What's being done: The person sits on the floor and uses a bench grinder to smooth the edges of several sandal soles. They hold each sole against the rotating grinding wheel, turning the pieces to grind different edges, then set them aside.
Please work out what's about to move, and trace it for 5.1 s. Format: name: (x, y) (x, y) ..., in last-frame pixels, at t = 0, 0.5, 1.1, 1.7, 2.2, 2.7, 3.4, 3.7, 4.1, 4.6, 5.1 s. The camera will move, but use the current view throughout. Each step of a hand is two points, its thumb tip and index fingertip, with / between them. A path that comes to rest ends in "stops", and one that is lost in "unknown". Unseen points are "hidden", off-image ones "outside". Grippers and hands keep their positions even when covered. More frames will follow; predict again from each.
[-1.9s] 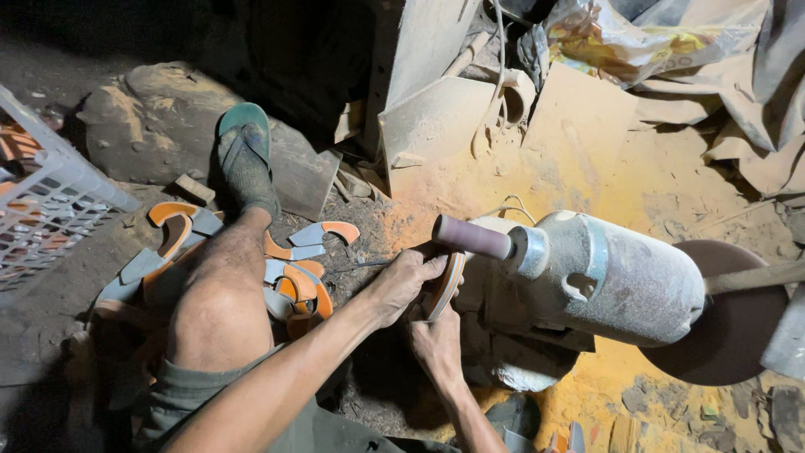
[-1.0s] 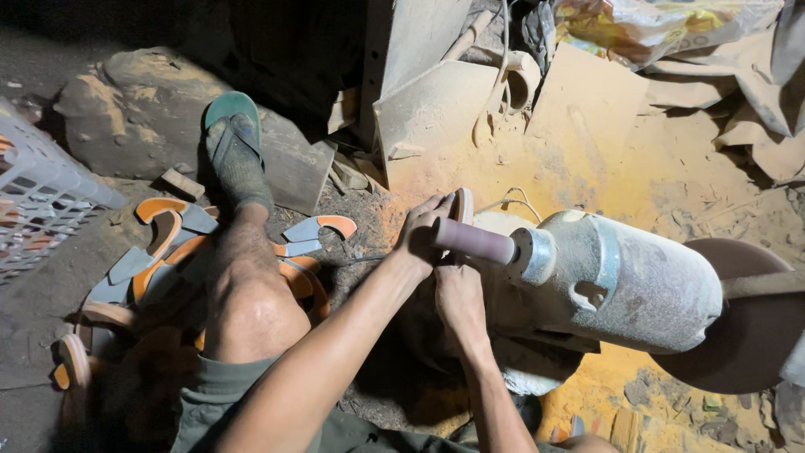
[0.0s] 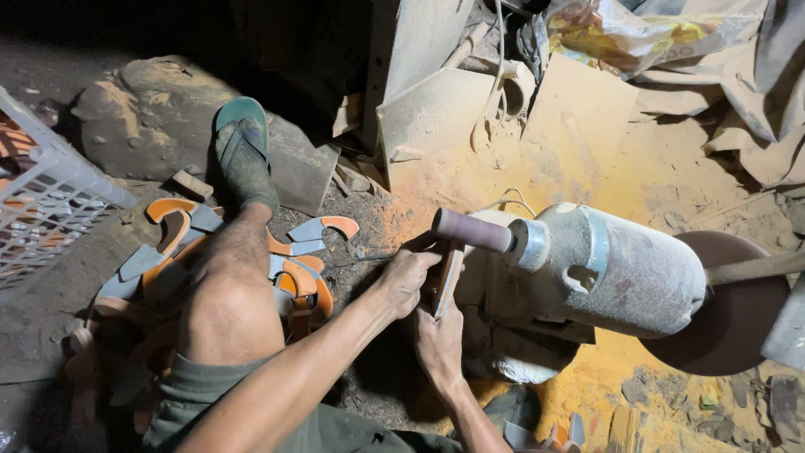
curved orange and gray sole piece: (450, 277) (457, 282) (447, 264) (452, 223) (448, 265) (446, 284) (444, 278) (445, 270) (447, 234) (450, 234) (450, 279)
left hand: (444, 259)/(456, 264) (457, 264)/(464, 264) (439, 228)/(446, 229) (440, 185)/(443, 189) (437, 228)/(448, 228) (446, 261)/(447, 273) (442, 257)/(445, 247) (437, 245)/(445, 242) (438, 201)/(440, 214) (444, 201)/(447, 214) (438, 256)/(440, 273)
right hand: (422, 309)/(428, 296) (400, 303)/(403, 285) (414, 297)/(408, 303) (440, 270)/(428, 271) (415, 296)/(413, 305) (387, 308)/(388, 290) (378, 295)/(376, 286) (388, 293)/(385, 287) (416, 266)/(410, 271) (416, 267)/(409, 269) (390, 311)/(386, 308)

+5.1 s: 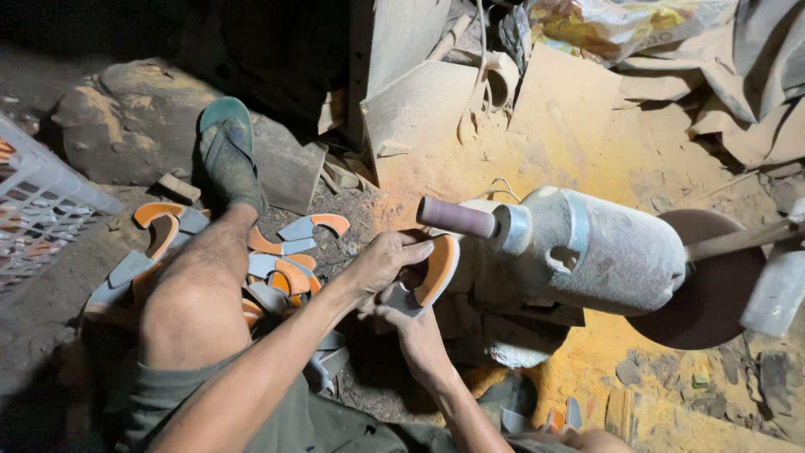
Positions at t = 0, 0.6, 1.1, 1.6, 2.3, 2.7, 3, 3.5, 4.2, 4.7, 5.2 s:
curved orange and gray sole piece: (436, 274) (439, 279) (445, 278) (442, 262) (443, 233) (444, 269) (444, 283) (440, 283) (439, 250) (443, 254) (437, 286)
left hand: (425, 252)/(427, 269) (422, 247)/(440, 255) (429, 247)/(442, 241) (421, 212)/(442, 215) (433, 187)/(443, 190) (428, 235)/(446, 236) (431, 245)/(450, 244) (430, 253)/(452, 245) (435, 202)/(431, 201) (428, 208)/(439, 211) (424, 246)/(445, 251)
right hand: (378, 308)/(374, 305) (453, 300)/(452, 305) (462, 295)/(458, 311) (455, 267)/(440, 294) (455, 262)/(440, 266) (458, 280)/(446, 300) (459, 297)/(453, 314) (453, 301)/(445, 316) (446, 259)/(434, 271) (452, 263)/(439, 271) (451, 300)/(434, 314)

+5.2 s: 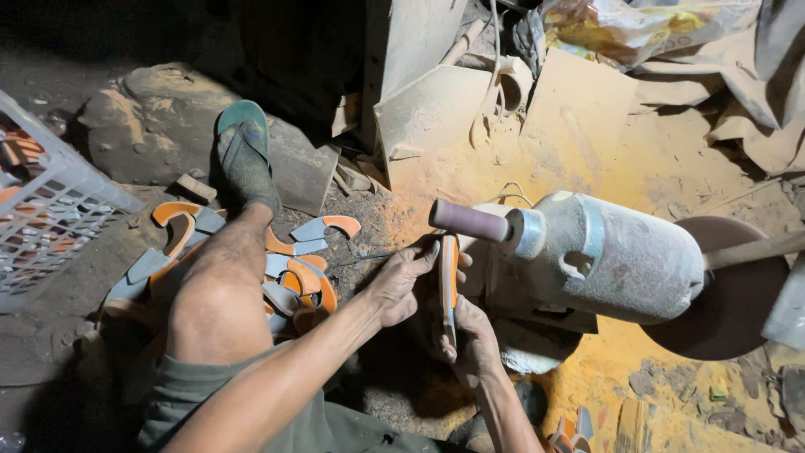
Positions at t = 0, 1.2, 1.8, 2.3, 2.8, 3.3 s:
curved orange and gray sole piece: (449, 284) (443, 284) (441, 284) (448, 280) (437, 257) (465, 216)
left hand: (436, 244)/(458, 249) (438, 252)/(437, 265) (435, 240)/(449, 240) (440, 247)/(457, 263) (432, 232)/(443, 220) (447, 220)/(458, 216)
right hand: (463, 299)/(445, 313) (460, 259)/(441, 273) (454, 268)/(439, 272) (464, 271)/(439, 282) (417, 292)/(418, 296) (439, 259)/(440, 274)

